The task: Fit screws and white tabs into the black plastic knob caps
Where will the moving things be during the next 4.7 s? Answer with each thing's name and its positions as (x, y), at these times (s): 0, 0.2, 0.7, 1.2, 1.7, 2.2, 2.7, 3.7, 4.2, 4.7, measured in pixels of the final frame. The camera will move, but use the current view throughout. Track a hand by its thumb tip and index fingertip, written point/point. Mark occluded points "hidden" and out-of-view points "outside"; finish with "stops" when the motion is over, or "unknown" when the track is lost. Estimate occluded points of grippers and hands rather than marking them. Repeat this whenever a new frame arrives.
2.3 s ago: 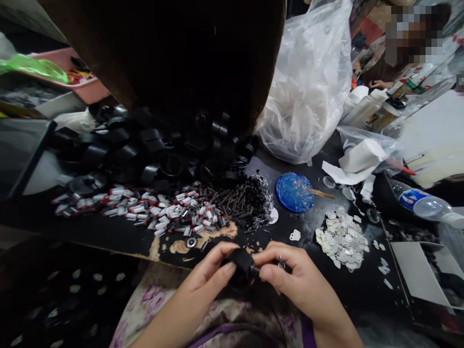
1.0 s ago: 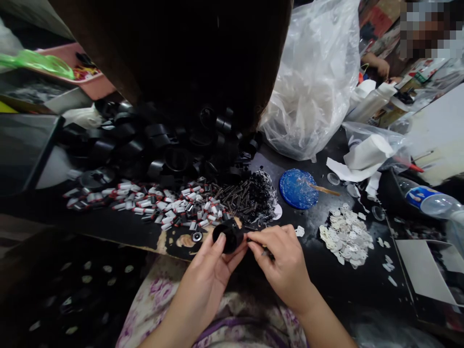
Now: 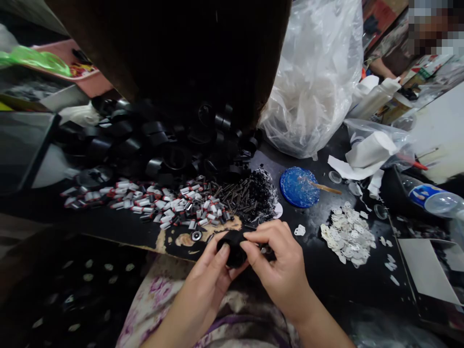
black plastic knob cap: (232, 248) (232, 251) (232, 248) (227, 248) (224, 240) (238, 236) (237, 238) (252, 249) (252, 239) (246, 234)
small metal screwdriver: (266, 251) (267, 254) (262, 252) (256, 252) (279, 236) (271, 241) (278, 245) (269, 260) (309, 234) (293, 238)
flat white tab: (299, 230) (299, 230) (299, 230) (299, 230) (299, 230) (299, 230) (299, 230) (299, 230) (301, 230) (276, 235)
left hand: (229, 240)/(233, 231) (231, 242)/(236, 234) (230, 239)/(236, 232) (225, 239)/(230, 228) (226, 244)/(226, 232) (237, 232)/(239, 223) (238, 233)/(241, 223) (254, 257)/(253, 248) (250, 240)/(252, 234) (242, 237)/(244, 230)
right hand: (247, 242)/(244, 241) (246, 246)/(245, 250) (249, 252)/(245, 242) (251, 257)/(241, 253) (268, 238)/(264, 241) (266, 235)/(266, 239) (262, 239)/(260, 242) (259, 248)/(257, 257) (302, 230)/(299, 227) (281, 234)/(279, 237)

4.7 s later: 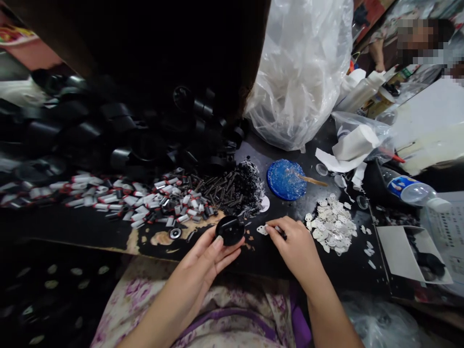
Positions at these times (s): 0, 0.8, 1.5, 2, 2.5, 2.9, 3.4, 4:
black plastic knob cap: hidden hidden hidden hidden hidden (187, 244) (144, 224) (143, 221)
small metal screwdriver: (280, 232) (254, 258) (250, 265) (237, 257) (224, 249) (213, 243) (199, 205) hidden
flat white tab: (262, 230) (229, 240) (224, 244) hidden hidden hidden hidden hidden
left hand: (225, 233)/(228, 225) (222, 236)/(222, 227) (225, 242)/(220, 240) (5, 303)/(6, 278) (128, 181)/(131, 169) (176, 258)/(180, 233) (142, 221)/(141, 213) (141, 217)/(142, 208)
right hand: (268, 228)/(266, 231) (239, 248)/(232, 252) (234, 249)/(227, 255) unknown

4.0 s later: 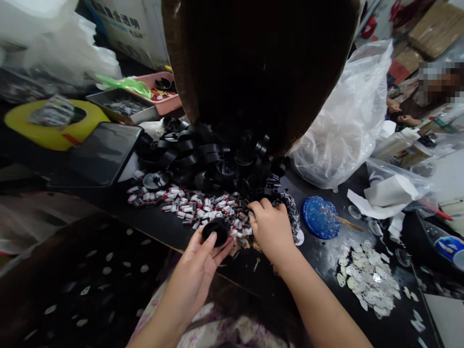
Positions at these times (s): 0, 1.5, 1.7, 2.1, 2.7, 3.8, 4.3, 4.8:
black plastic knob cap: (216, 232) (232, 218) (232, 217) (235, 217) (242, 225) (254, 242) (274, 247) (275, 250)
small metal screwdriver: hidden (256, 233) (256, 235) (259, 235) (288, 240) (342, 230) (333, 240) (319, 256)
small white and red insert: hidden (249, 218) (250, 217) (252, 217) (262, 227) (334, 224) (319, 233) (290, 245)
left hand: (217, 228)/(215, 221) (232, 219)/(233, 214) (233, 218)/(235, 213) (238, 217)/(237, 212) (245, 223)/(247, 218) (255, 238)/(254, 232) (277, 241)/(275, 237) (273, 244)/(278, 240)
right hand: (252, 214)/(248, 210) (257, 231)/(252, 229) (256, 232)/(253, 230) (257, 234)/(253, 231) (271, 228)/(266, 226) (335, 223)/(334, 226) (325, 234)/(323, 239) (297, 246)/(297, 250)

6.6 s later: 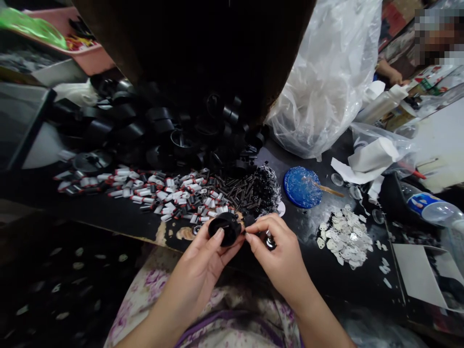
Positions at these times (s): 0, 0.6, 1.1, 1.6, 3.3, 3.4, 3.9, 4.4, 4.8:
black plastic knob cap: (225, 229) (212, 229) (210, 248) (218, 257) (191, 235) (204, 236) (213, 230) (226, 234) (234, 234)
small metal screwdriver: (269, 240) (256, 241) (254, 254) (256, 265) (255, 237) (244, 223) (248, 239) (257, 250) (252, 255)
left hand: (225, 225)/(229, 219) (212, 227)/(212, 221) (210, 240)/(215, 229) (218, 246)/(226, 237) (195, 236)/(194, 226) (200, 231)/(202, 223) (215, 230)/(219, 225) (224, 240)/(222, 225) (236, 249)/(232, 238)
right hand: (251, 234)/(246, 233) (241, 230)/(240, 229) (235, 241)/(227, 248) (241, 251)/(233, 255) (244, 243)/(238, 244) (250, 227)/(242, 225) (234, 234)/(234, 237) (242, 237)/(239, 243) (242, 241)/(237, 248)

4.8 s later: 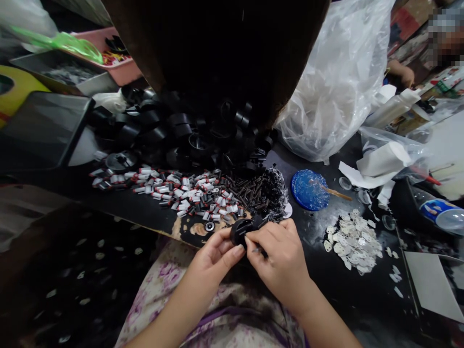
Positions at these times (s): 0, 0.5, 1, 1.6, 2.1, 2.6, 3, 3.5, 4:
black plastic knob cap: (244, 231) (249, 231) (251, 235) (245, 230) (249, 235) (249, 237) (231, 240) hidden hidden
small metal screwdriver: (261, 251) (309, 240) (284, 247) (272, 262) (268, 260) (267, 263) (250, 267) hidden hidden
flat white tab: hidden (286, 234) (264, 245) (252, 243) (253, 239) (253, 241) (234, 247) hidden hidden
left hand: (246, 244)/(243, 235) (246, 236)/(244, 228) (244, 238)/(250, 227) (240, 236)/(240, 227) (246, 245)/(247, 235) (250, 246)/(247, 238) (231, 248)/(226, 245) (148, 189)/(152, 181) (178, 169)/(177, 171)
right hand: (252, 238)/(247, 244) (300, 237)/(293, 232) (270, 241)/(269, 247) (254, 248)/(251, 249) (257, 245)/(253, 246) (257, 247)/(253, 251) (232, 258)/(230, 266) (221, 260)/(214, 270) (224, 256)/(221, 267)

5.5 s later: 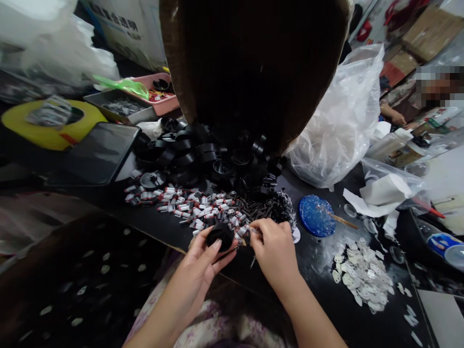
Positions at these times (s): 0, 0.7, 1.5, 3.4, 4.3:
black plastic knob cap: (220, 238) (241, 228) (222, 223) (250, 240) (265, 240)
small metal screwdriver: (254, 234) (264, 217) hidden (351, 236) (344, 241)
small white and red insert: hidden (256, 233) (239, 224) (334, 225) (319, 225)
left hand: (223, 234)/(222, 226) (243, 226)/(243, 218) (224, 222)/(222, 215) (256, 239)/(251, 231) (270, 238)/(264, 232)
right hand: (252, 231)/(248, 232) (261, 214)/(267, 214) (258, 215)/(259, 214) (335, 227)/(334, 230) (325, 226)/(323, 231)

